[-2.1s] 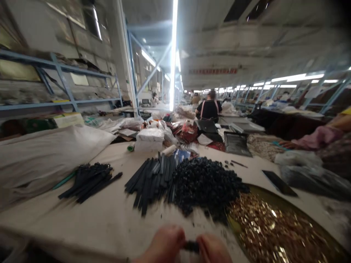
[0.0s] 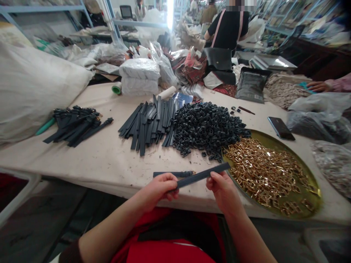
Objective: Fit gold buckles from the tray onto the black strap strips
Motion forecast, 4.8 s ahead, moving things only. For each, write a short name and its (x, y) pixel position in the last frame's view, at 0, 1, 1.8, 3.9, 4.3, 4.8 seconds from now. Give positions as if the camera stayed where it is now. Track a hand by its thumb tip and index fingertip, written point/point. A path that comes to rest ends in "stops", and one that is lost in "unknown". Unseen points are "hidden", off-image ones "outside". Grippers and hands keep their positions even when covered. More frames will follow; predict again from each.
black strap strip: (195, 178) (169, 195) (167, 198) (190, 183) (191, 183) (194, 183)
small black keeper loop: hidden (207, 154) (196, 157) (198, 177) hidden hidden
left hand: (177, 185)/(176, 186) (179, 179)/(187, 175) (178, 180)/(187, 176) (190, 195)/(192, 174) (200, 183)/(196, 186) (197, 185)/(197, 189)
right hand: (210, 173)/(212, 174) (209, 155)/(207, 153) (195, 159)/(198, 159) (210, 174)/(201, 168) (255, 160)/(251, 158) (238, 155)/(234, 158)

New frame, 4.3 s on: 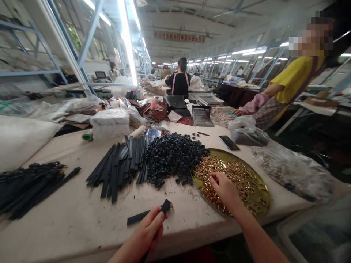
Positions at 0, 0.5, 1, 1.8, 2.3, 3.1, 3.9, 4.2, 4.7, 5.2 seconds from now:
black strap strip: (160, 218) (162, 217) (146, 238) (157, 221) (155, 225) (158, 229) (153, 214) (155, 215) (154, 204) (154, 220)
gold buckle: hidden (198, 174) (162, 212) (163, 210) (158, 220) (158, 229) hidden hidden hidden hidden
small black keeper loop: hidden hidden hidden hidden hidden hidden hidden (178, 179) (164, 198) (159, 215)
left hand: (166, 214)/(167, 219) (164, 217)/(167, 223) (163, 210)/(162, 215) (157, 223)/(159, 230) (157, 226)/(160, 228) (159, 229)/(158, 237) (156, 217)/(160, 213) (157, 216)/(160, 215) (153, 205)/(158, 211) (156, 220)/(156, 232)
right hand: (211, 177)/(209, 176) (199, 176)/(198, 179) (161, 219)/(163, 218) (164, 211)/(166, 209) (159, 221)/(162, 221) (162, 225)/(163, 229) (183, 179)/(182, 179) (179, 181)/(181, 182) (164, 200)/(165, 199) (160, 218)/(161, 215)

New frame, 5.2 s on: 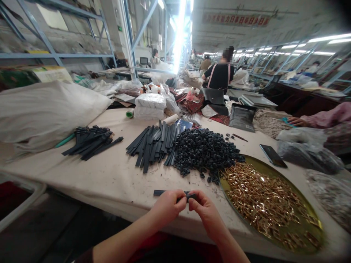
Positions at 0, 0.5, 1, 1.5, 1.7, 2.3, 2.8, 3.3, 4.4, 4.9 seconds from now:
black strap strip: (183, 198) (183, 200) (178, 201) (180, 203) (181, 212) (186, 213) (184, 206) (176, 204) (165, 195) (172, 189)
small black keeper loop: (188, 196) (189, 204) (187, 214) (184, 210) (185, 220) hidden hidden hidden hidden hidden
left hand: (185, 199)/(183, 208) (183, 204)/(186, 196) (185, 209)/(182, 208) (183, 216)/(187, 210) (184, 221)/(186, 214) (183, 223)/(188, 212) (181, 216)/(180, 225) (177, 209)/(173, 221) (146, 160)/(145, 161) (162, 180)/(162, 180)
right hand: (190, 198)/(189, 197) (196, 199)/(191, 204) (187, 210)/(186, 213) (186, 208)/(188, 204) (187, 218)/(187, 219) (188, 218)/(186, 214) (188, 213)/(185, 209) (188, 206)/(185, 202) (185, 186)/(184, 182) (188, 174)/(186, 171)

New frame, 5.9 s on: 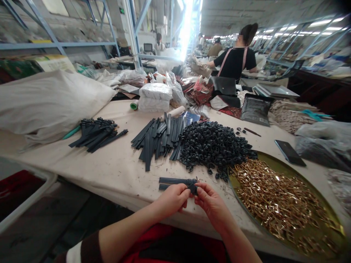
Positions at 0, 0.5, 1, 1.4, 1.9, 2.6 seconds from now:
black strap strip: (189, 189) (191, 196) (194, 193) (187, 192) (198, 201) (198, 198)
gold buckle: hidden hidden hidden hidden (235, 174) (215, 185)
left hand: (191, 192)/(192, 200) (192, 200)/(192, 212) (194, 196)/(196, 193) (192, 189)/(192, 196) (200, 204)/(199, 209) (217, 183)/(212, 187)
right hand: (198, 189)/(196, 186) (194, 198)/(193, 195) (203, 193)/(199, 192) (257, 179)/(254, 177) (238, 176)/(236, 179) (217, 187)/(216, 188)

